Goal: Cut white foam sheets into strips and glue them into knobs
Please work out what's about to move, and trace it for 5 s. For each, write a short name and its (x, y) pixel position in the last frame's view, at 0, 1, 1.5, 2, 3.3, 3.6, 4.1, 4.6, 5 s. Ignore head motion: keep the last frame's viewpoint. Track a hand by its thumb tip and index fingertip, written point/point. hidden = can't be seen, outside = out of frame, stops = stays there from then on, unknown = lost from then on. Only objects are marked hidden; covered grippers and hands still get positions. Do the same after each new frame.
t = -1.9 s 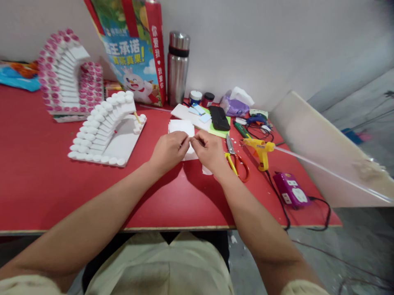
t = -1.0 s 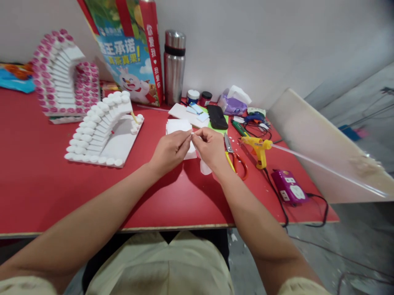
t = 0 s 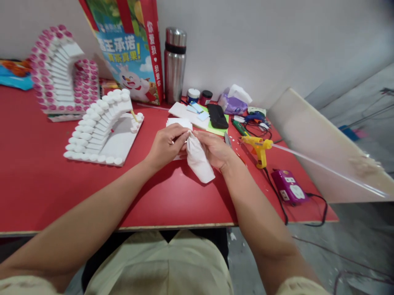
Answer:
white paper strip with a rolled knob end: (199, 158) (199, 163) (200, 162) (202, 167) (206, 164) (203, 162) (205, 163) (204, 164) (208, 162)

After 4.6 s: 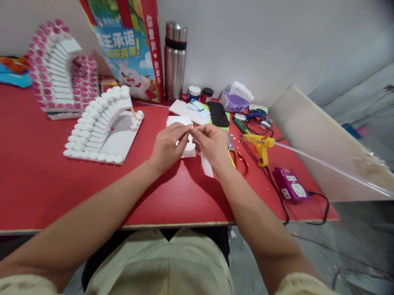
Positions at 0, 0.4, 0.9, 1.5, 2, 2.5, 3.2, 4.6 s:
white paper strip with a rolled knob end: (206, 162) (209, 161) (209, 155) (207, 153) (200, 156) (205, 153) (206, 147) (199, 157)
right hand: (190, 127)/(192, 135) (191, 131)/(194, 136) (198, 125)/(189, 137) (189, 133)/(195, 139) (191, 130)/(194, 134) (192, 131)/(196, 134) (205, 115)/(199, 132) (192, 130)/(194, 138)

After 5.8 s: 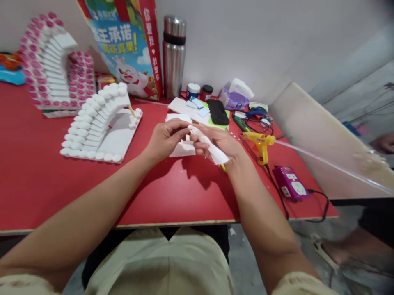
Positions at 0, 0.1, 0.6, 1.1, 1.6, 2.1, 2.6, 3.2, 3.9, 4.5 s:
white paper strip with a rolled knob end: (208, 145) (212, 150) (196, 132) (198, 132) (195, 133) (204, 146) (191, 130) (191, 127) (191, 129) (206, 146)
right hand: (194, 123)/(189, 127) (192, 129)/(188, 127) (191, 130)/(191, 137) (192, 128)/(194, 137) (189, 131)/(191, 139) (195, 120)/(188, 133) (188, 127)/(190, 138) (190, 128)/(189, 139) (191, 130)/(191, 138) (192, 127)/(193, 132)

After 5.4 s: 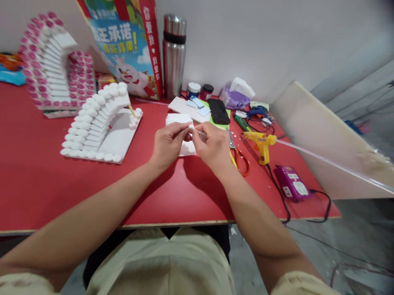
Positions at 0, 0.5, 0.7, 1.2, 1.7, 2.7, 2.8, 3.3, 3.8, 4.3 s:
white paper strip with a rolled knob end: (194, 129) (192, 131) (193, 131) (203, 140) (202, 138) (190, 129) (191, 129) (192, 129) (192, 130) (203, 140)
right hand: (194, 130)/(195, 137) (194, 132)/(194, 138) (193, 132)/(194, 138) (201, 114)/(191, 129) (195, 124)/(192, 132) (192, 130)/(189, 137) (190, 130)/(188, 136) (193, 130)/(192, 137) (191, 131)/(190, 138) (198, 122)/(190, 130)

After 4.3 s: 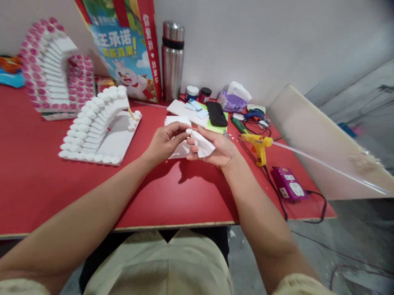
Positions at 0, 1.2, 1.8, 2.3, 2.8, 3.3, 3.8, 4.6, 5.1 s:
white paper strip with a rolled knob end: (200, 143) (190, 134) (193, 137) (191, 136) (199, 139) (193, 137) (190, 134) (189, 138) (190, 140)
left hand: (192, 133)/(192, 132) (193, 136)/(186, 134) (193, 137)/(189, 137) (193, 138)/(192, 137) (190, 135)/(191, 132) (190, 134)/(190, 132) (193, 134)/(189, 132) (193, 141)/(190, 138) (193, 143)/(189, 140)
right hand: (196, 125)/(187, 132) (191, 136)/(191, 143) (193, 137)/(192, 142) (189, 138)/(190, 143) (196, 128)/(188, 133) (186, 134)/(186, 135) (191, 135)/(192, 144) (191, 138)/(192, 147) (189, 139)/(189, 148)

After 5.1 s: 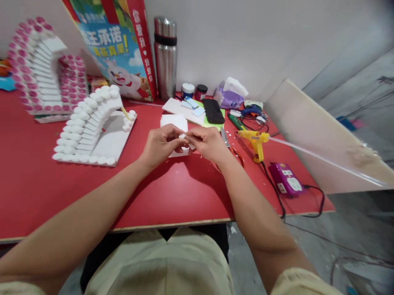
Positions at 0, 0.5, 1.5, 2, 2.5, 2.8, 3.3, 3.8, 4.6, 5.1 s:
white paper strip with a rolled knob end: (185, 138) (190, 136) (185, 130) (184, 130) (183, 132) (183, 134) (187, 136) (185, 132) (181, 130) (180, 130)
left hand: (188, 141)/(185, 138) (181, 133)/(186, 130) (185, 132)/(185, 131) (187, 133)/(185, 132) (185, 133)/(183, 133) (186, 138)/(182, 135) (182, 133)/(184, 131) (184, 133)/(186, 130) (185, 133)/(184, 130) (184, 134)/(182, 131)
right hand: (185, 137)/(185, 146) (195, 118)/(182, 129) (185, 131)/(187, 135) (186, 130)/(186, 137) (185, 135)/(183, 138) (188, 137)/(184, 140) (191, 122)/(180, 132) (186, 126)/(187, 133) (185, 132)/(183, 137) (185, 133)/(180, 136)

